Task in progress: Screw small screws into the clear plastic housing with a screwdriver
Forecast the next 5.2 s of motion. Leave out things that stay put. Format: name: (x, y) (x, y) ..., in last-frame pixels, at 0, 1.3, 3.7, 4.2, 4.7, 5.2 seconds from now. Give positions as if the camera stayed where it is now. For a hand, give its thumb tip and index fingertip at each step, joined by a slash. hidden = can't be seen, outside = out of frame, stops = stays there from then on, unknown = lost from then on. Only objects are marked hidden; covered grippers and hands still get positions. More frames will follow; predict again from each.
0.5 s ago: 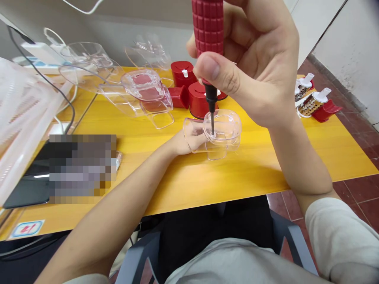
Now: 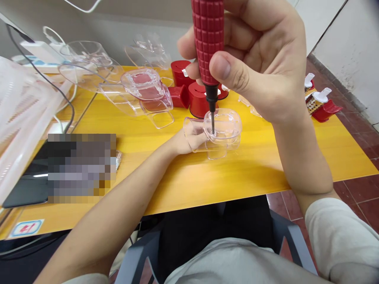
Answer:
red and black screwdriver: (209, 47) (219, 42) (267, 28) (232, 37) (213, 47) (210, 51)
small metal screw: hidden hidden hidden (192, 104) (187, 96) (184, 99)
left hand: (222, 137)/(223, 134) (221, 133)/(219, 138) (197, 119)/(194, 119) (193, 97)/(192, 100) (187, 96)/(182, 91) (184, 92)/(186, 94)
right hand: (200, 54)/outside (178, 57)/(217, 18) unknown

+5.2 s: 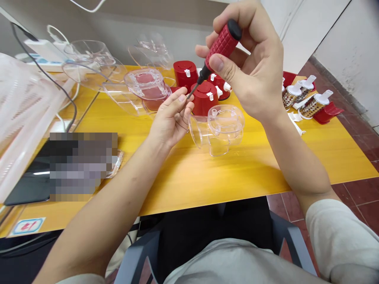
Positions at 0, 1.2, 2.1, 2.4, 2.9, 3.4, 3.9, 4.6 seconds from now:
red and black screwdriver: (217, 54) (220, 51) (233, 38) (270, 27) (254, 41) (244, 46) stops
small metal screw: (187, 99) (186, 97) (194, 94) (229, 103) (237, 108) (234, 111) stops
left hand: (187, 93)/(188, 95) (184, 93)/(186, 90) (175, 85)/(190, 88) (198, 118)/(208, 101) (218, 132)/(219, 124) (218, 131)/(220, 126) (218, 130)/(220, 127) (219, 133)/(220, 127)
right hand: (206, 60)/(216, 33) (211, 61)/(216, 29) (232, 24)/outside outside (208, 49)/(232, 50) (244, 20)/(236, 9) (241, 38)/outside (207, 46)/(221, 38)

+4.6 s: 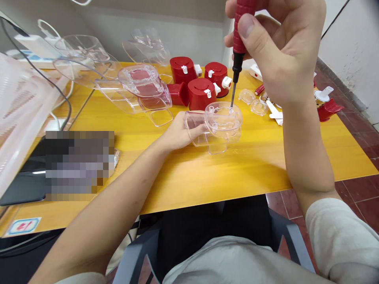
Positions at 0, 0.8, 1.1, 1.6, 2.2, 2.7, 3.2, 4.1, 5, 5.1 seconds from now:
red and black screwdriver: (241, 38) (240, 42) (240, 41) (239, 42) (237, 42) (236, 41) (237, 42) (242, 42) (236, 44) (235, 44)
right hand: (200, 37)/(215, 29) (243, 22)/outside (239, 29)/outside (241, 30)/outside (202, 29)/(212, 26) (215, 25)/(219, 7) (242, 17)/outside (235, 22)/(247, 0) (238, 17)/outside (231, 23)/outside

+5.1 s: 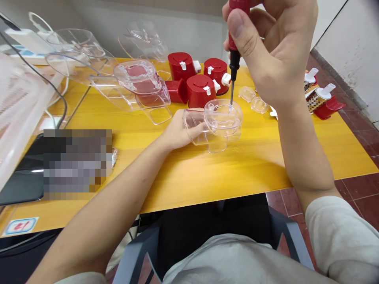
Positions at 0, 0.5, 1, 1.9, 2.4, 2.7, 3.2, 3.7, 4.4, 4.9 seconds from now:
right hand: (232, 13)/outside (235, 7)/outside (243, 3)/outside (229, 11)/outside (228, 17)/outside (244, 9)/outside (224, 17)/outside (227, 16)/outside (225, 12)/outside (230, 13)/outside

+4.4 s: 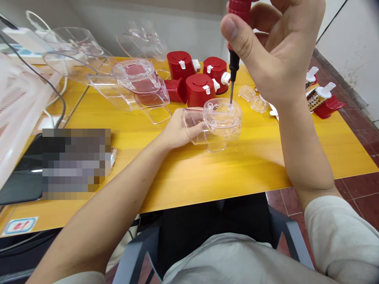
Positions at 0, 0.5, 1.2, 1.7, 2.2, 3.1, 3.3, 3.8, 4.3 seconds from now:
red and black screwdriver: (236, 36) (237, 37) (238, 38) (238, 37) (237, 38) (243, 37) (239, 37) (238, 38) (240, 26)
right hand: (223, 9)/outside (229, 10)/outside (243, 11)/outside (242, 9)/outside (243, 9)/outside (224, 6)/outside outside (231, 6)/(232, 6) (216, 23)/outside

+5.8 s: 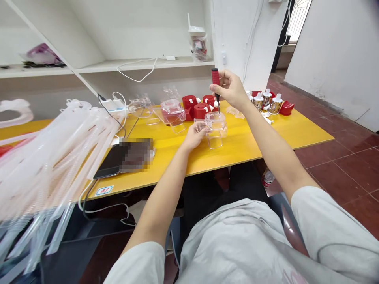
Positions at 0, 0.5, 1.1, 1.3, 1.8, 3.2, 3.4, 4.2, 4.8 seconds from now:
red and black screwdriver: hidden hidden (217, 84) (216, 84) (217, 83) (212, 77) (212, 77) stops

